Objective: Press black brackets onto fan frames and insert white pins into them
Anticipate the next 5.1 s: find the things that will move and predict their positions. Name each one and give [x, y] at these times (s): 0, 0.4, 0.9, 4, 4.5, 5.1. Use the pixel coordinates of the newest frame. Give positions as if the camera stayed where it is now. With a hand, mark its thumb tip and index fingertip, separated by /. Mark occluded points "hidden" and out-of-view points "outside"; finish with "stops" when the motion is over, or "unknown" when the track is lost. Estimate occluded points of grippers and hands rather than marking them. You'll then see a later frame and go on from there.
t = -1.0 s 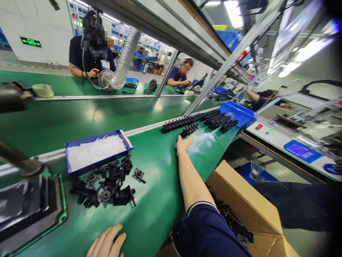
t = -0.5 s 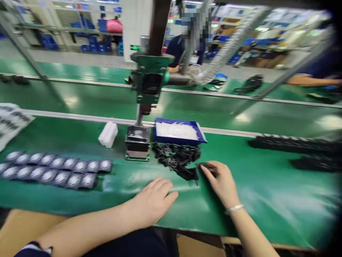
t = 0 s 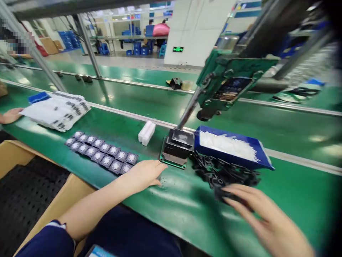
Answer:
black plastic bracket: [224, 194] [183, 196] [174, 197] outside outside outside
black fan frame with white rotor: [158, 174] [172, 189] [170, 188] outside outside outside
left hand: [158, 183]/[164, 169] [174, 201]/[173, 176] [175, 202]/[173, 177] unknown
right hand: [216, 199]/[208, 191] [183, 195]/[184, 192] [180, 194]/[182, 190] outside outside outside

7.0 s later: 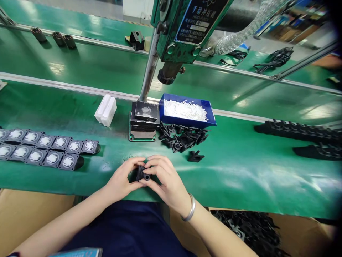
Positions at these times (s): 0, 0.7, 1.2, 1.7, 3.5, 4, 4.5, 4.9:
black plastic bracket: [144, 175] [148, 139] [154, 94] [150, 93] [315, 143] [328, 143] hidden hidden
black fan frame with white rotor: [137, 174] [139, 141] [150, 100] [146, 99] [308, 146] [322, 145] hidden hidden
black plastic bracket: [196, 156] [196, 156] [196, 156] [196, 156] [196, 156] [196, 156] [204, 161] [165, 165]
black fan frame with white rotor: [90, 146] [90, 146] [90, 146] [90, 146] [90, 146] [90, 146] [90, 146] [111, 156]
left hand: [146, 181]/[144, 161] [150, 149]/[149, 131] [159, 106]/[153, 91] [159, 105]/[152, 90] unknown
right hand: [142, 179]/[144, 174] [230, 104]/[253, 73] unknown

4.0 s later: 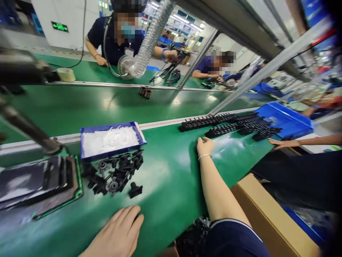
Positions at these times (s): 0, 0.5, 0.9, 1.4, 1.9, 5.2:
black plastic bracket: [135, 190] [141, 195] [97, 231] [85, 233] outside hidden
left hand: [131, 230]/[141, 218] outside/[113, 253] outside outside/[40, 255] outside/[38, 256] unknown
right hand: [199, 134]/[200, 136] [133, 206]/[136, 201] outside/[83, 234] [74, 248]/[75, 239] outside unknown

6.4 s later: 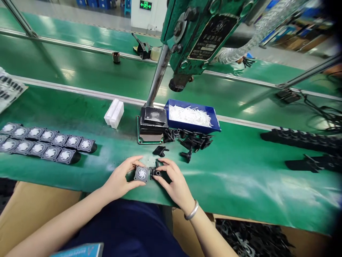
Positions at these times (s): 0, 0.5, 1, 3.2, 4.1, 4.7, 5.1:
black plastic bracket: [157, 172] [141, 174] [141, 173] hidden [265, 156] stops
black fan frame with white rotor: [142, 173] [135, 174] [135, 174] hidden [251, 157] stops
black plastic bracket: [160, 151] [160, 151] [160, 151] [160, 151] [156, 163] [151, 166] [143, 168]
black fan frame with white rotor: [85, 145] [85, 145] [85, 145] [85, 145] [136, 164] [141, 168] [135, 168]
left hand: [144, 183]/[142, 159] [144, 181]/[142, 159] [142, 181]/[143, 160] [126, 155]/[130, 131] [138, 171]/[143, 155] [146, 177]/[143, 153] [143, 175]/[143, 154]
right hand: [157, 176]/[158, 172] [140, 178]/[142, 174] [139, 178]/[142, 174] unknown

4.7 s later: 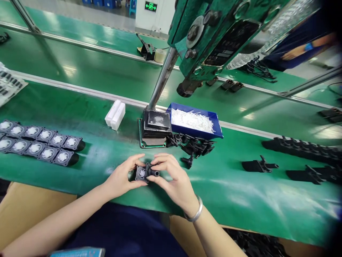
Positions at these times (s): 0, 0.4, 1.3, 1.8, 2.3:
black plastic bracket: [151, 172] [143, 173] [167, 105] [168, 109] [189, 139]
black fan frame with white rotor: [141, 173] [135, 173] [163, 112] [164, 115] [182, 146]
left hand: [146, 183]/[144, 157] [143, 181]/[144, 158] [172, 117]/[167, 102] [173, 118]/[168, 103] [179, 137]/[179, 119]
right hand: [149, 175]/[153, 171] [139, 179]/[143, 173] unknown

